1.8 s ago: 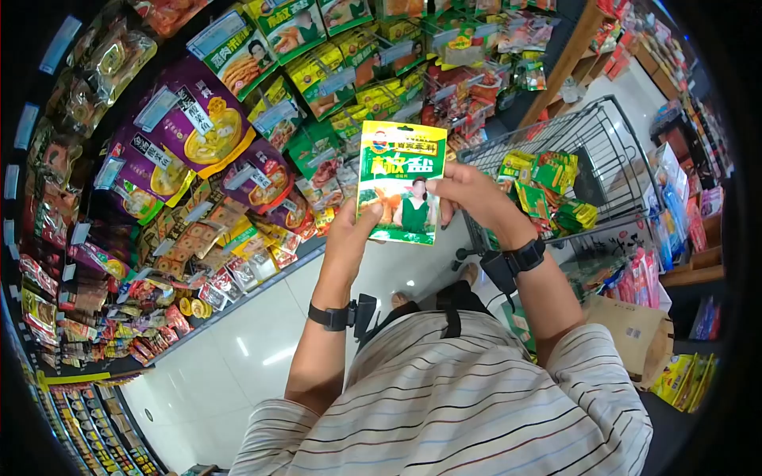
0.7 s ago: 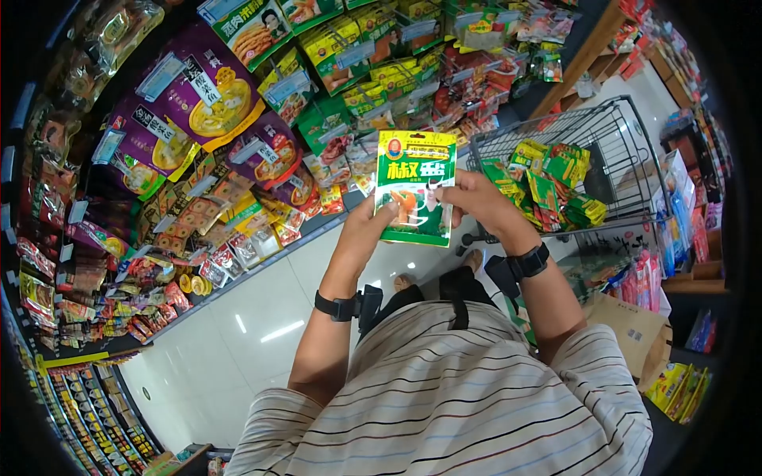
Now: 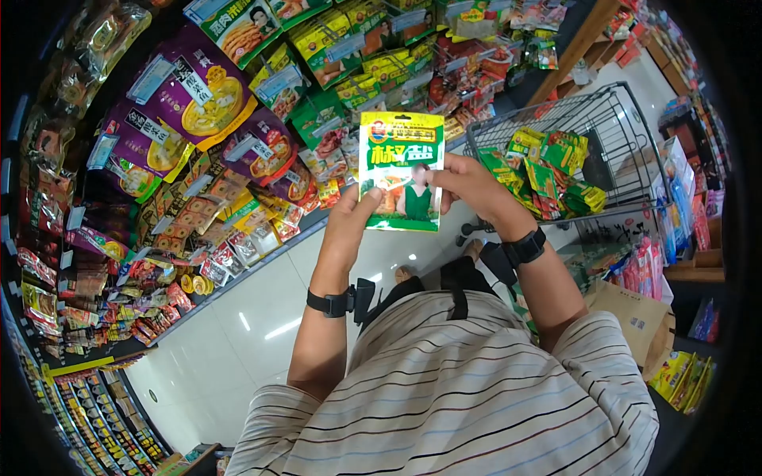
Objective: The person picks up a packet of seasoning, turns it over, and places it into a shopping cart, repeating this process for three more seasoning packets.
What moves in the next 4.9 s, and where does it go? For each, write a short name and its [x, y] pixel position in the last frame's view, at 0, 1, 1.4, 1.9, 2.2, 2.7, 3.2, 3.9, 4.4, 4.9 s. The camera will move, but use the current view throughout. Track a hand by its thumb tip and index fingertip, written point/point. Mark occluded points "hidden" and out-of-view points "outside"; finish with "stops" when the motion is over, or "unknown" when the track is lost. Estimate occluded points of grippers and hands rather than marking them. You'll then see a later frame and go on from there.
green and yellow pepper salt packet: [401, 171] [337, 148] [314, 155] [309, 151] [308, 150] [310, 152] [325, 140] [319, 108] [313, 63] [300, 37]
left hand: [377, 191]/[386, 182] [334, 172]/[365, 161] [315, 177]/[361, 160] [305, 170]/[367, 160] [307, 170]/[364, 159] [310, 173]/[365, 165] [327, 171]/[349, 166] [294, 137]/[297, 127] [307, 87]/[314, 87] [292, 52]/[295, 47]
right hand: [427, 174]/[425, 178] [373, 202]/[349, 168] [339, 226]/[320, 193] [336, 220]/[315, 187] [335, 217]/[316, 185] [338, 218]/[316, 187] [360, 175]/[341, 165] [360, 107]/[353, 118] [354, 56]/[347, 68] outside

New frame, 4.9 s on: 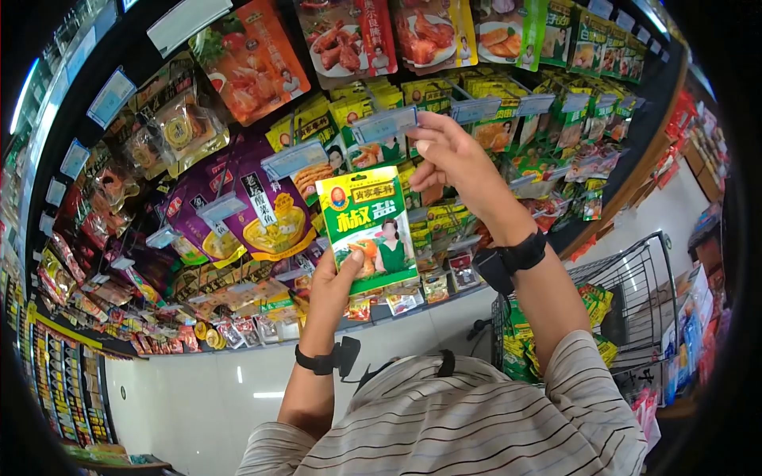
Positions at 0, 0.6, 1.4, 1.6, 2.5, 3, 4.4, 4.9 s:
green and yellow pepper salt packet: [368, 231] [391, 204] [411, 163] [409, 164] [395, 142] [380, 121] stops
blue price tag holder: [383, 125] [406, 121] [424, 102] [429, 102] [432, 113] [367, 75] stops
left hand: [358, 251]/[362, 236] [355, 223]/[363, 210] [364, 189]/[373, 176] [363, 188]/[371, 177] [360, 152]/[366, 147] [358, 154]/[357, 161] [527, 344]/[522, 339] [509, 356]/[503, 352]
right hand: [426, 141]/[418, 120] [424, 121]/[416, 105] [412, 109]/[399, 99] [413, 111]/[401, 99] [414, 151]/[420, 132] [425, 253]/[425, 233] [581, 352]/[572, 350] [554, 343]/[551, 345]

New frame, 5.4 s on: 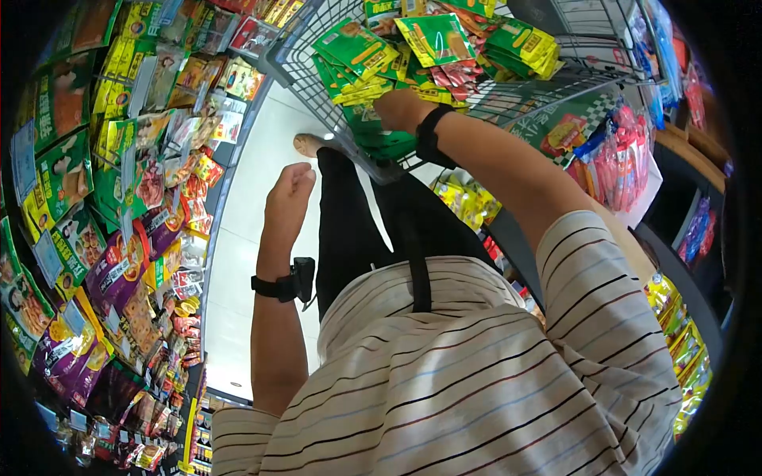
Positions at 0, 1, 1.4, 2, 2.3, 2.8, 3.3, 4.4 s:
large green sweet and sour sauce pouch: [379, 133] [379, 133] [379, 133] [379, 133] [381, 118] [384, 108] [479, 190] [317, 213]
left hand: [311, 173]/[308, 167] [302, 186]/[299, 182] [296, 188]/[295, 184] [295, 188]/[294, 185] [293, 187]/[292, 182] [350, 176]/[320, 130] [375, 242]/[379, 180] [281, 324]/[265, 262]
right hand: [388, 123]/[388, 118] [374, 118]/[376, 117] [383, 85]/[383, 82] [386, 70]/[386, 67] [384, 98]/[384, 97] [444, 133]/[431, 108] [630, 247]/[605, 171] [464, 273]/[417, 219]

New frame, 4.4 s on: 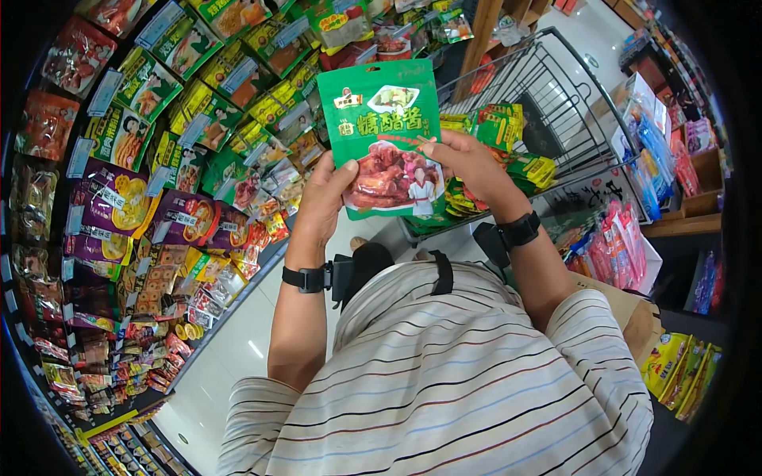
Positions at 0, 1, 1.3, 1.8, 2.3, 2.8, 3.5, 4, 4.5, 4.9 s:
large green sweet and sour sauce pouch: [383, 139] [414, 131] [414, 126] [398, 115] [308, 124] [272, 161] [304, 163] [323, 157] [340, 145] [312, 154]
left hand: [354, 162]/[357, 149] [365, 160]/[360, 142] [363, 160]/[350, 142] [367, 165]/[340, 142] [348, 156]/[352, 141] [291, 183]/[320, 166] [277, 188]/[318, 167] [288, 186]/[322, 170] [301, 179]/[328, 164] [318, 183]/[320, 176]
right hand: [427, 146]/[416, 147] [440, 146]/[425, 140] [438, 142]/[424, 137] [427, 139]/[413, 134] [374, 146]/[362, 136] [351, 183]/[341, 175] [380, 161]/[378, 168] [390, 158]/[391, 166] [398, 156]/[392, 161] [374, 161]/[365, 162]

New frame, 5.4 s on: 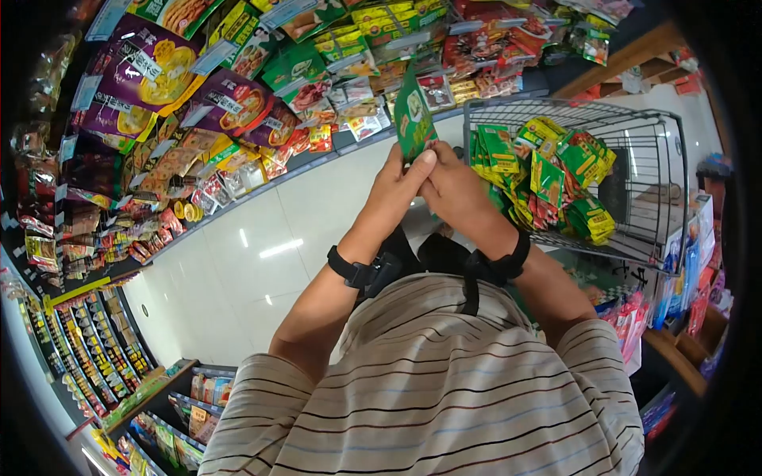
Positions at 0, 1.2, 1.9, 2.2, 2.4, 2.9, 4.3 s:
large green sweet and sour sauce pouch: [414, 117] [325, 135] [298, 95] [295, 90] [294, 89] [295, 87] [297, 78]
left hand: [428, 153]/[426, 140] [310, 134]/[319, 141] [287, 103]/[293, 104] [284, 98]/[290, 100] [283, 97]/[290, 101] [277, 92]/[289, 104] [276, 89]/[281, 93]
right hand: [420, 181]/[418, 163] [336, 112]/[344, 121] [317, 82]/[322, 88] [307, 70]/[330, 78] [307, 69]/[325, 79] [308, 67]/[321, 82] [323, 84]/[329, 82]

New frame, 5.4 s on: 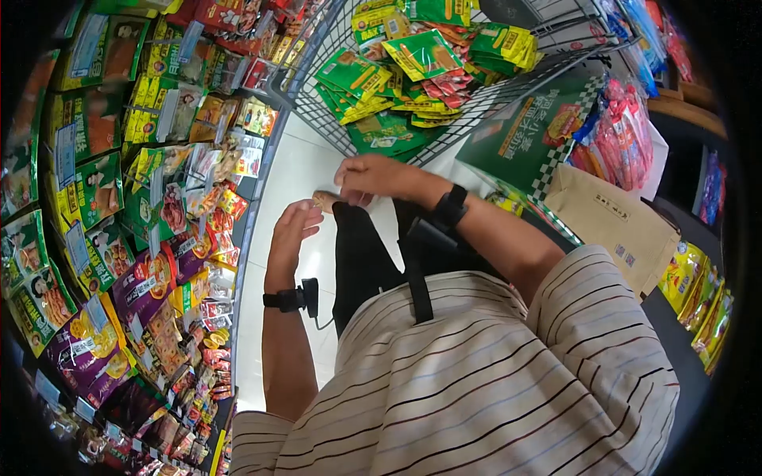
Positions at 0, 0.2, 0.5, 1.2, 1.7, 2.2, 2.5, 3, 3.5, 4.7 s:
green and yellow barbecue seasoning packet: [354, 74] [354, 74] [354, 74] [345, 70] [345, 73] [329, 103] [310, 153] [175, 253] [153, 319] [172, 312]
left hand: [303, 203]/[313, 204] [313, 198]/[322, 198] [313, 198]/[321, 198] [304, 205]/[315, 208] [303, 192]/[315, 196] [317, 173]/[283, 154] [298, 168]/[293, 143] [168, 267]/[180, 237] [170, 333]/[166, 305] [183, 319]/[184, 297]
right hand: [339, 181]/[339, 187] [382, 110]/[379, 117] [396, 37]/[393, 45] [364, 88]/[379, 68] [361, 80]/[366, 84] [353, 84]/[345, 98] [340, 98]/[340, 130] [225, 244]/[251, 238] [179, 315]/[195, 302] [192, 318]/[201, 304]

